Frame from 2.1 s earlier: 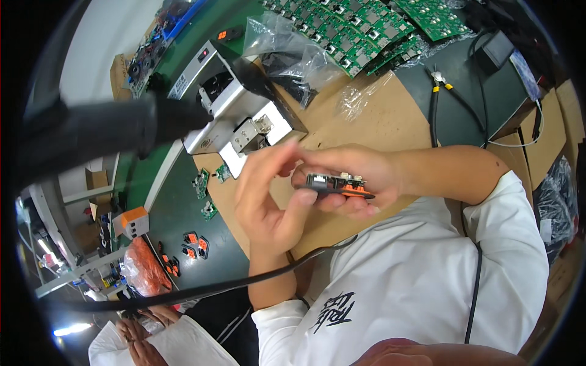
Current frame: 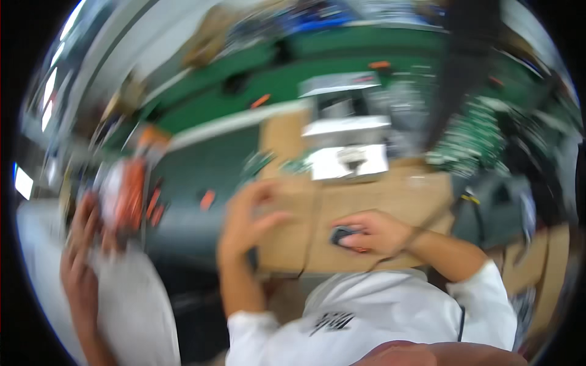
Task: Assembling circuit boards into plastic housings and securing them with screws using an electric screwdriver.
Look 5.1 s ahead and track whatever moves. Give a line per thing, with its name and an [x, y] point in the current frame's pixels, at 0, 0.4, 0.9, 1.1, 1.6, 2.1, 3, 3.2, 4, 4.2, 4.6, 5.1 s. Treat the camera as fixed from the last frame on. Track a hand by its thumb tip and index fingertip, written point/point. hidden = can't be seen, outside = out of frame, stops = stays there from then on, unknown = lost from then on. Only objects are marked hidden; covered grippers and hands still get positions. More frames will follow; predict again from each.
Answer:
black electric screwdriver: [462, 59] [462, 59] [462, 59] [462, 59] [462, 59] [462, 59] [462, 59] [247, 88] [285, 135] [371, 202] [403, 184] [432, 178]
black housing with orange buttons: [350, 239] [360, 200] [379, 183] [374, 195] [372, 221] [372, 223] [389, 193] [403, 188] [387, 200] [385, 207] stops
small green circuit board: [256, 165] [313, 178] [399, 200] [406, 202] [412, 205] [408, 203] [423, 190] [434, 186] [417, 188] [419, 190] stops
left hand: [300, 236]/[297, 203] [265, 194]/[266, 182] [360, 213]/[358, 204] [367, 219]/[365, 210] [362, 229]/[363, 210] [365, 233]/[363, 213] [336, 21]/outside [413, 125]/[425, 93] [314, 144]/[359, 131] [374, 293]/[394, 182] [418, 256]/[404, 187] [405, 269]/[423, 193]
right hand: [341, 244]/[327, 228] [355, 200]/[351, 189] [380, 192]/[369, 176] [385, 201]/[372, 186] [379, 236]/[380, 214] [377, 239]/[380, 217] [395, 177]/[384, 181] [403, 172]/[385, 178] [401, 166]/[373, 195] [398, 173]/[370, 208] [398, 174]/[369, 213] [395, 178]/[369, 213]

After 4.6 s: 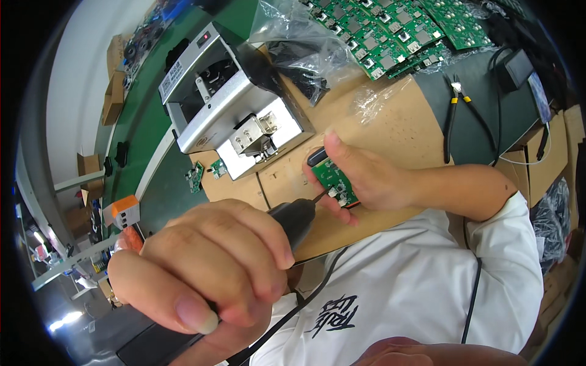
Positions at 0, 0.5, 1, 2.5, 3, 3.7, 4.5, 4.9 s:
black electric screwdriver: [206, 293] [223, 290] [249, 273] [64, 163] stops
black housing with orange buttons: [331, 178] [328, 183] [333, 171] [317, 192] [322, 201] [223, 137] [165, 99] [165, 99]
small green circuit board: [334, 182] [333, 187] [339, 172] hidden [325, 221] hidden hidden hidden
black housing with orange buttons: [174, 242] [174, 242] [174, 242] [174, 242] hidden hidden [185, 233] [210, 234]
left hand: outside/[195, 315] outside/[210, 349] outside/[276, 329] [284, 199]/[287, 185] [282, 199]/[296, 198] [185, 188]/[183, 176] [198, 234]/[179, 227] [268, 219]/[253, 199]
right hand: [331, 123]/[317, 186] [327, 131]/[314, 190] [345, 118]/[323, 175] [331, 227]/[316, 172] [338, 244]/[335, 190] [328, 216]/[332, 194] [329, 235]/[329, 223] [305, 218]/[289, 199]

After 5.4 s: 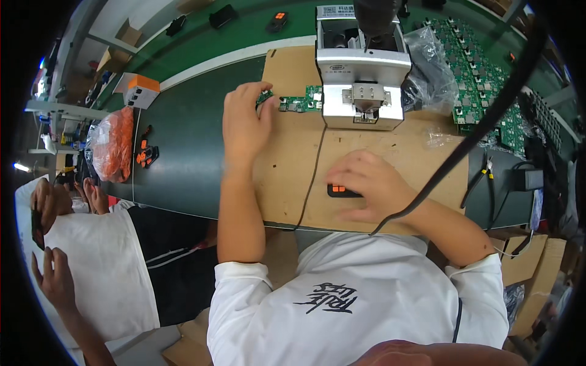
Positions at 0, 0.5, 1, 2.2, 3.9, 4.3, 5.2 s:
black electric screwdriver: [377, 16] [377, 16] [377, 16] [377, 16] [377, 16] [377, 16] [233, 84]
black housing with orange buttons: [344, 189] [396, 160] [392, 163] [415, 191] [402, 204] [415, 158] [450, 161]
small green circuit board: [265, 99] [250, 115] [374, 196] [389, 204] [397, 221] [394, 175] [392, 165]
left hand: [275, 97]/[272, 93] [248, 113]/[249, 109] [364, 190]/[370, 182] [380, 211]/[380, 185] [383, 218]/[382, 204] [383, 166]/[371, 157] [306, 104]/[395, 67]
right hand: [345, 210]/[336, 182] [393, 145]/[372, 139] [383, 173]/[376, 145] [394, 218]/[393, 184] [393, 224]/[396, 199] [404, 169]/[403, 155] [425, 127]/[388, 147]

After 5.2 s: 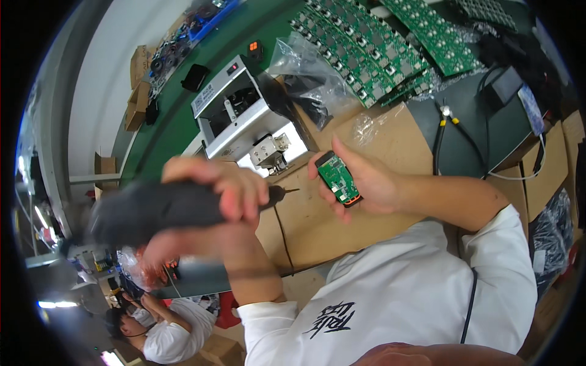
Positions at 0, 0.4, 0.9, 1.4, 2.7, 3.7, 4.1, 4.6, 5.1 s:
black electric screwdriver: [169, 210] [164, 206] [180, 222] [170, 198] [273, 200] [291, 209] [277, 230] [128, 95] [128, 95]
black housing with orange buttons: [338, 178] [339, 182] [338, 186] [338, 183] [330, 198] [328, 200] [327, 205] [339, 183] [347, 188]
small green circuit board: [339, 180] [340, 179] [340, 178] [341, 178] [336, 189] [339, 188] [335, 195] [327, 218] [316, 248]
left hand: [147, 270]/[206, 167] [138, 278]/[177, 163] [139, 304]/[181, 168] [137, 262]/[195, 138] [228, 347]/[242, 246] [287, 284]/[273, 241] [254, 329]/[303, 238] [200, 245]/[199, 207] [271, 239]/[298, 241]
right hand: [336, 134]/[313, 176] [339, 132]/[317, 180] [341, 130]/[317, 177] [343, 131]/[317, 174] [336, 141]/[312, 189] [341, 148]/[316, 182] [334, 153]/[316, 190] [336, 226]/[331, 176] [319, 268]/[297, 227]

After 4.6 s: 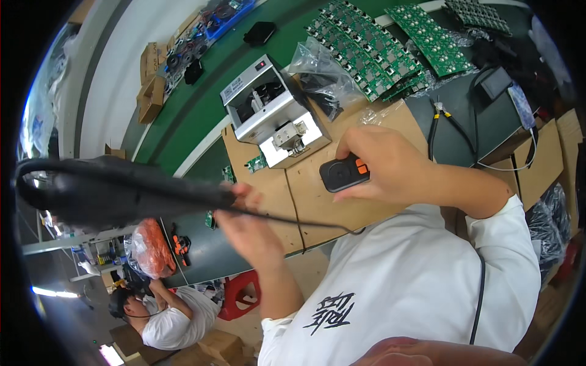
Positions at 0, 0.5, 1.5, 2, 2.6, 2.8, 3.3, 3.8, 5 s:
black electric screwdriver: [119, 192] [119, 192] [119, 192] [119, 192] [119, 192] [119, 192] [173, 96] [207, 164] [226, 238]
black housing with orange buttons: [345, 173] [357, 174] [217, 94] stops
small green circuit board: [338, 191] [330, 213] hidden hidden hidden hidden hidden hidden hidden
black and orange housing with circuit board: [211, 220] [211, 220] [210, 213] [215, 208] [223, 194] [274, 175] [363, 179] [354, 164] [351, 158]
left hand: [231, 209]/[227, 181] [291, 207]/[313, 210] [212, 209]/[198, 205] [226, 217]/[209, 206] [235, 209]/[208, 194] [293, 205]/[256, 177] [214, 110]/[220, 66] [184, 201]/[237, 125] [195, 242]/[212, 213]
right hand: [346, 195]/[343, 153] [332, 231]/[315, 194] [314, 214]/[314, 200] [250, 286]/[218, 229] [288, 162]/[233, 205] [278, 167]/[269, 149] [357, 154]/[339, 171] [361, 132]/[338, 158] [335, 187]/[337, 174]

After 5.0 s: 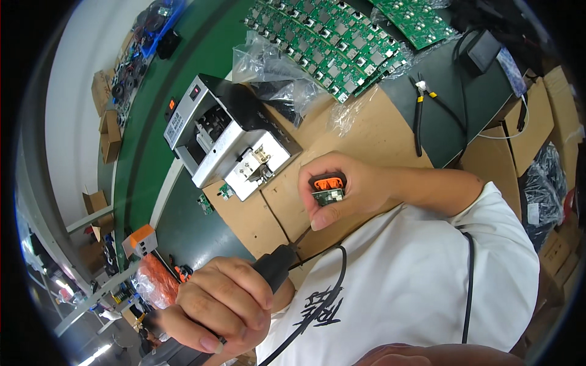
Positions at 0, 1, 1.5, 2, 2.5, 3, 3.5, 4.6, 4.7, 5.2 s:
black electric screwdriver: [224, 307] [220, 254] [222, 257] [225, 257] [177, 305] [167, 83] stops
black and orange housing with circuit board: [328, 189] [311, 181] [304, 186] [306, 186] [306, 209] [306, 227] [254, 269] [146, 200] stops
bunch of black and orange housings: [184, 275] [184, 275] [184, 275] [184, 275] [184, 275] [184, 275] [184, 275] [185, 276] [192, 273] [202, 260]
left hand: outside/[207, 336] outside/[223, 336] [228, 326]/[223, 318] [236, 338]/[237, 308] [195, 358]/[211, 316] [270, 215]/[264, 197] [254, 231]/[257, 225] [190, 259]/[181, 266] [195, 255]/[185, 260] [223, 235]/[201, 236]
right hand: [316, 231]/[316, 210] [309, 133]/[300, 191] [303, 141]/[298, 200] [311, 142]/[296, 191] [294, 174]/[284, 208] [328, 234]/[298, 185] [284, 222]/[278, 205] [274, 224]/[279, 223] [270, 231]/[276, 230] [253, 252]/[224, 243]

